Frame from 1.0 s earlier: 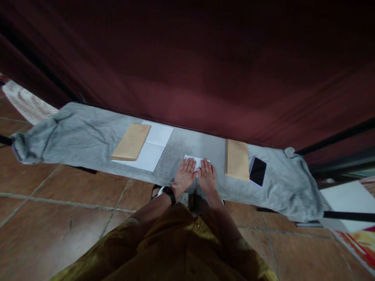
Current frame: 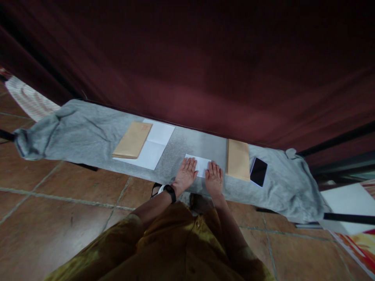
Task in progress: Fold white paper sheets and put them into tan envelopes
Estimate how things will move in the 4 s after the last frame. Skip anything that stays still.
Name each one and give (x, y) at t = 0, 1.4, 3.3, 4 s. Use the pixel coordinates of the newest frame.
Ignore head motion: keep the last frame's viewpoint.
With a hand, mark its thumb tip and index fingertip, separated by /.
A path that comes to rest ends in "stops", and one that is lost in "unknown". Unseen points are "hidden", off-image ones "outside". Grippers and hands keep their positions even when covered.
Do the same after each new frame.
small folded white paper: (198, 165) (197, 165) (199, 170) (205, 168)
tan envelope: (133, 140) (133, 140) (161, 157) (177, 170)
left hand: (197, 172)/(196, 162) (183, 171)/(189, 168) (171, 173)/(165, 174) (193, 188)/(192, 191)
right hand: (208, 172)/(210, 163) (207, 176)/(208, 166) (200, 170)/(201, 164) (196, 175)/(194, 172)

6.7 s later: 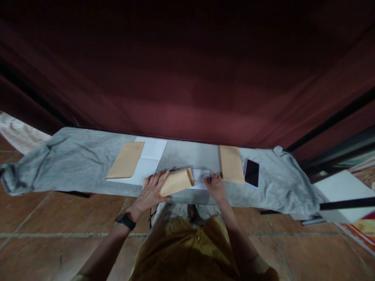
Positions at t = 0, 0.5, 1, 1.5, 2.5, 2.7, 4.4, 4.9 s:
tan envelope: (171, 183) (161, 185) (161, 185) (162, 186) (174, 184) (176, 185) (184, 176) (184, 174)
left hand: (169, 195)/(168, 172) (160, 197)/(157, 176) (160, 199)/(159, 176) (160, 200)/(161, 177) (172, 199)/(174, 174) (174, 199)/(177, 175) (173, 187)/(168, 183) (189, 185)/(183, 186)
right hand: (205, 180)/(209, 175) (204, 180)/(207, 178) (211, 176)/(210, 178) (208, 175)/(209, 181) (196, 179)/(193, 182) (196, 180)/(194, 185) (199, 178)/(198, 179) unknown

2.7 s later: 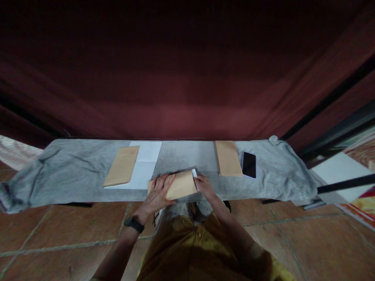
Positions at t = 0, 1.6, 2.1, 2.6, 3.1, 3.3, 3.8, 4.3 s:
tan envelope: (173, 186) (181, 176) (181, 174) (182, 170) (182, 167) stops
left hand: (174, 200)/(174, 175) (171, 188)/(166, 185) (186, 185)/(181, 186) unknown

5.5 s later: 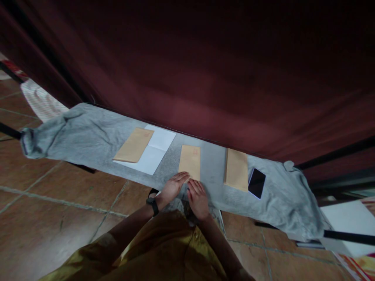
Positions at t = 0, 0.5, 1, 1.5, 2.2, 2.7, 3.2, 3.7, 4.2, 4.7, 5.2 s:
left hand: (183, 183)/(190, 177) (193, 186)/(196, 174) (191, 201)/(192, 182) (191, 199)/(191, 183) (193, 200)/(195, 184) (194, 199)/(196, 183) (191, 197)/(194, 183) (186, 194)/(190, 180) (183, 190)/(180, 178) (202, 183)/(202, 172) (198, 165)/(198, 156)
right hand: (190, 190)/(188, 182) (186, 194)/(188, 183) (191, 191)/(192, 179) (191, 188)/(190, 177) (190, 165)/(188, 157) (191, 159)/(192, 151) (189, 182)/(191, 173) (190, 191)/(195, 179) stops

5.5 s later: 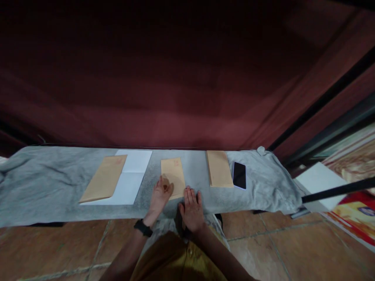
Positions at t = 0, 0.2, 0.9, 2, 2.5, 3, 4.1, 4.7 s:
tan envelope: (173, 178) (174, 178) (223, 167) (219, 169) stops
large creased white paper sheet: (126, 174) (126, 174) (126, 174) (124, 176) (164, 187) (173, 182) (175, 178) (176, 178)
right hand: (179, 204)/(184, 191) (178, 203)/(184, 190) (219, 181)/(219, 186) (209, 189)/(209, 191) (183, 192)/(183, 191) (194, 185)/(192, 181) (192, 191)/(195, 181) (181, 187)/(181, 178)

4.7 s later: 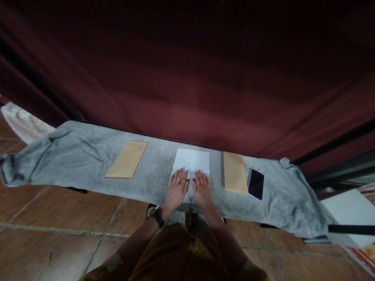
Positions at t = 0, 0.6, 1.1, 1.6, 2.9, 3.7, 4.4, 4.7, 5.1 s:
left hand: (186, 183)/(186, 173) (189, 180)/(184, 169) (181, 175)/(176, 166) (189, 170)/(192, 162) (191, 161)/(193, 153) (184, 159)/(182, 151) (191, 183)/(194, 173) (192, 184)/(192, 174) (188, 185)/(188, 174)
right hand: (194, 183)/(195, 174) (195, 181)/(198, 171) (203, 178)/(209, 170) (191, 167)/(192, 161) (191, 157)/(192, 153) (199, 159)/(203, 153) (193, 181)/(192, 173) (196, 182)/(199, 172) (201, 185)/(205, 175)

